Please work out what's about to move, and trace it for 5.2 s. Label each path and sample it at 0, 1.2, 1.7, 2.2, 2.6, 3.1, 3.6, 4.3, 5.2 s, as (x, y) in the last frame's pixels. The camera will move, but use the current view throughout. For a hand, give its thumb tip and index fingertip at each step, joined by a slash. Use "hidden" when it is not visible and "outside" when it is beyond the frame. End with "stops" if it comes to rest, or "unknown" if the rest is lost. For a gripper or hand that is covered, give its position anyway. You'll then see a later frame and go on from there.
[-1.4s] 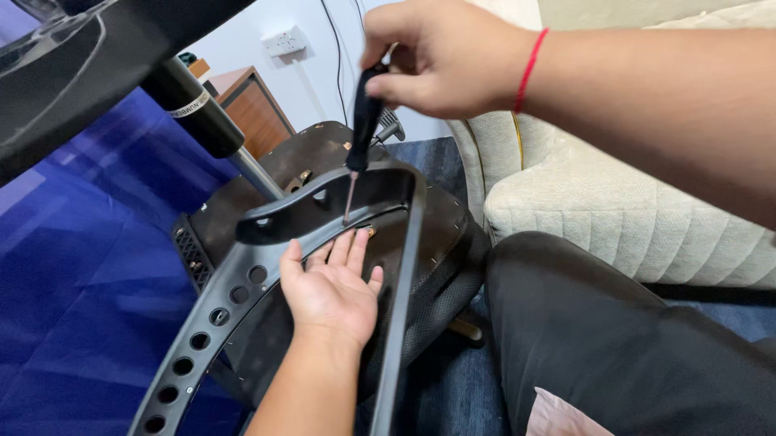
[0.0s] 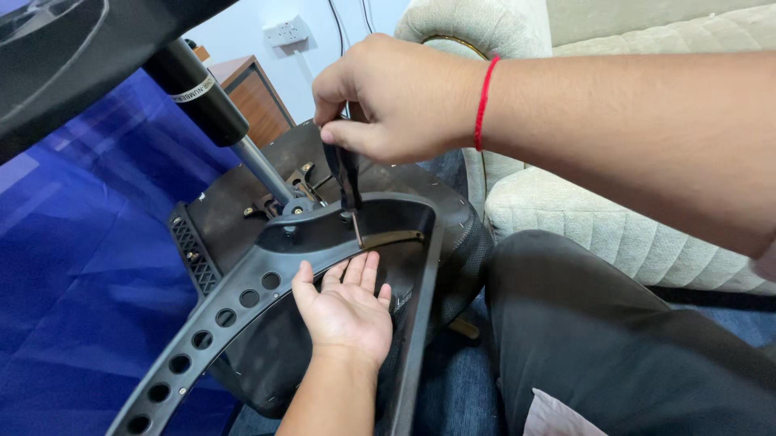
black-handled screwdriver: (346, 176) (359, 175) (367, 186) (380, 189) (380, 195) (447, 194) (468, 240) (478, 239) (483, 236)
black plastic chair frame with round holes: (257, 288) (264, 292) (279, 291) (288, 291) (287, 292) (331, 284) (347, 303) (351, 297) (351, 294)
left hand: (302, 263)/(351, 248) (309, 266)/(357, 257) (320, 269)/(371, 264) (325, 272)/(383, 262) (329, 263)/(379, 258) (343, 253)/(431, 251) (363, 261)/(422, 286) (281, 292)/(274, 285) (284, 286)/(285, 286)
right hand: (321, 142)/(325, 130) (361, 142)/(338, 134) (347, 156)/(337, 154) (368, 165)/(354, 146) (379, 188)/(361, 157) (430, 131)/(432, 146) (450, 193)/(456, 208) (461, 191)/(463, 204) (466, 189)/(466, 202)

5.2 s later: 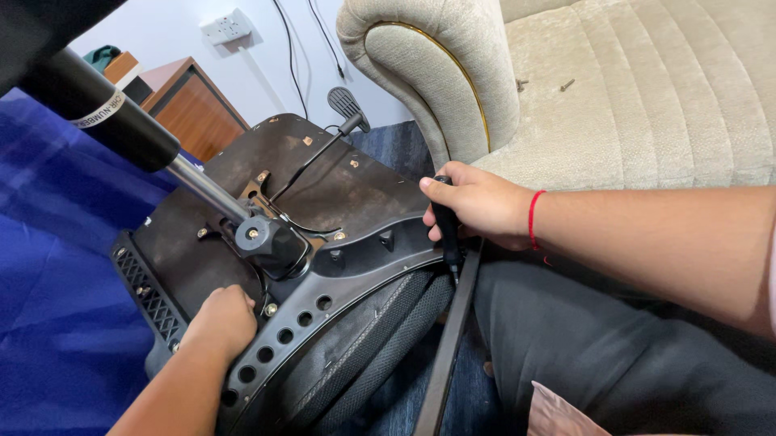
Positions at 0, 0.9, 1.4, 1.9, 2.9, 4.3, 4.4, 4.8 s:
black-handled screwdriver: (447, 230) (453, 233) (452, 234) (394, 191) (290, 240) (288, 240) (292, 235) (272, 246)
black plastic chair frame with round holes: (315, 310) (317, 310) (317, 313) (311, 317) (306, 338) (336, 434) (338, 428) (411, 179)
left hand: (245, 305)/(247, 304) (252, 298)/(247, 293) (240, 303)/(234, 293) (200, 341)/(216, 341) (217, 332)/(191, 339) (233, 339)/(214, 305) (238, 327)/(220, 297) (180, 280)/(223, 274)
right hand: (424, 184)/(426, 197) (431, 186)/(432, 201) (427, 191)/(431, 202) (325, 178)/(328, 158) (288, 283)/(285, 261) (296, 294)/(288, 270) (297, 292)/(291, 267) (261, 299)/(266, 275)

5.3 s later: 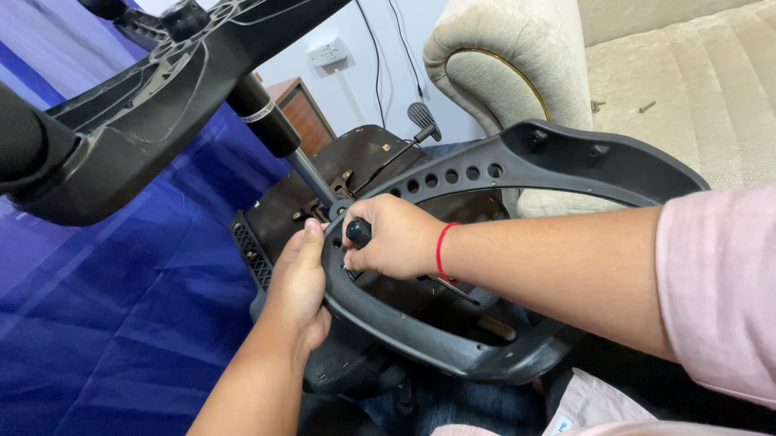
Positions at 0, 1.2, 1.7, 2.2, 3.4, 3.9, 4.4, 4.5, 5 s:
black-handled screwdriver: (360, 231) (419, 276) (382, 222) (416, 269) (393, 111) (369, 135) (372, 139) (372, 139) (368, 146)
black plastic chair frame with round holes: (483, 172) (485, 175) (501, 161) (508, 164) (432, 192) (423, 323) stops
left hand: (309, 221)/(337, 227) (323, 223)/(341, 237) (348, 218)/(349, 219) (362, 244)/(369, 237) (365, 263)/(364, 258) stops
right hand: (346, 268)/(354, 252) (348, 269)/(358, 252) (361, 257)/(369, 238) (365, 247)/(373, 231) (396, 127)/(382, 58) (357, 142)/(366, 52) (357, 144)/(366, 56) (357, 147)/(365, 55) (341, 169)/(358, 67)

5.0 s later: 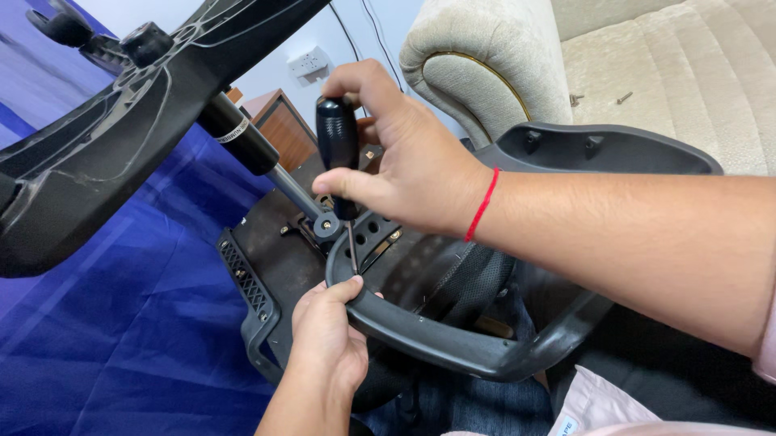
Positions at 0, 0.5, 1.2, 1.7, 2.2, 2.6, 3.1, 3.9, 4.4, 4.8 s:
black-handled screwdriver: (342, 167) (327, 190) (324, 209) (311, 218) (322, 215) (317, 220) (320, 217) (314, 218) (318, 219) (323, 210)
black plastic chair frame with round holes: (418, 334) (418, 336) (418, 341) (415, 345) (416, 347) (417, 224) (420, 223) (422, 221) (418, 226) (437, 214)
left hand: (357, 276)/(357, 274) (358, 284)/(362, 276) (359, 294)/(362, 287) (354, 293)/(353, 284) (355, 297)/(357, 292) (362, 297)/(361, 292) (361, 303)/(361, 296) stops
right hand: (319, 191)/(324, 91) (320, 181)/(311, 128) (290, 182)/(294, 158) (282, 191)/(266, 163) (286, 192)/(310, 156) (269, 194)/(289, 161) (265, 190)/(296, 164) (271, 188)/(274, 166) (285, 188)/(291, 171) (286, 174)/(277, 163)

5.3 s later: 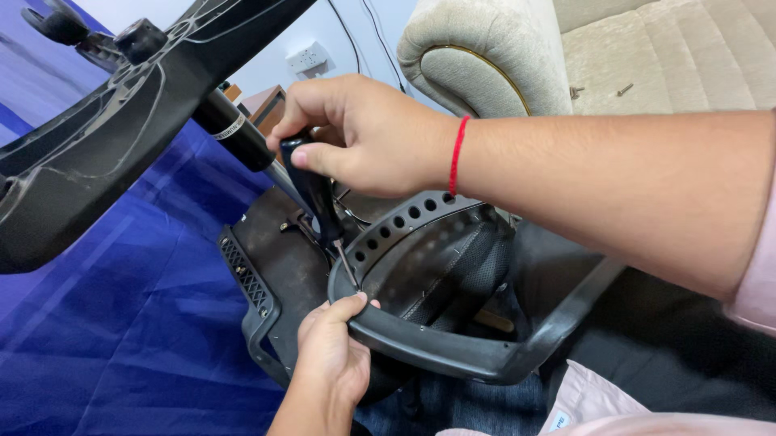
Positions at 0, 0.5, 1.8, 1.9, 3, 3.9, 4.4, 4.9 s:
black-handled screwdriver: (318, 200) (311, 204) (321, 235) (326, 235) (330, 219) (377, 109) (418, 191) (426, 208)
black plastic chair frame with round holes: (439, 202) (438, 206) (419, 343) (423, 347) (426, 341) (472, 185) (413, 214) (401, 218)
left hand: (359, 294)/(359, 290) (360, 294)/(356, 289) (362, 297)/(361, 288) (364, 300)/(364, 292) (367, 296)/(369, 289) (364, 290)/(365, 282) (364, 289)/(366, 285) (357, 270)/(362, 270)
right hand: (284, 163)/(272, 145) (276, 174)/(261, 161) (286, 211)/(289, 181) (280, 206)/(304, 168) (315, 197)/(309, 159) (372, 122)/(328, 67) (448, 232)/(403, 188) (447, 222)/(416, 198)

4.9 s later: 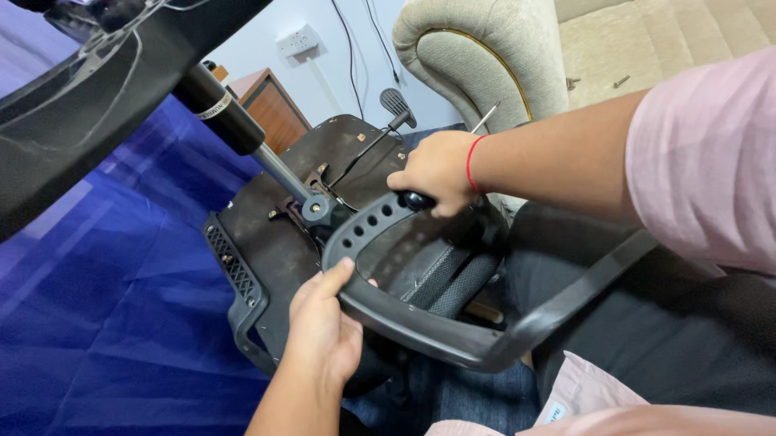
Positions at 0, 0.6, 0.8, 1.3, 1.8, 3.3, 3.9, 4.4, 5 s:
black-handled screwdriver: (420, 197) (444, 149) (451, 157) (450, 132) (408, 208) (396, 259) (394, 258) (385, 209) (391, 205)
black plastic chair frame with round holes: (394, 207) (420, 150) (427, 160) (429, 137) (502, 145) (505, 178) (503, 181) (495, 178) (495, 178)
left hand: (346, 261)/(352, 261) (404, 255)/(406, 255) (412, 264)/(415, 261) (413, 267)/(416, 264) (412, 266)/(417, 265) (323, 263)/(325, 263) (320, 262)/(317, 265) (370, 251)/(365, 249) (379, 241)/(382, 239)
right hand: (442, 213)/(410, 187) (464, 169)/(449, 143) (471, 178)/(452, 152) (460, 158)/(452, 126) (403, 245)/(411, 235) (402, 289)/(403, 282) (402, 288)/(403, 279) (385, 237)/(384, 221) (381, 238)/(383, 220)

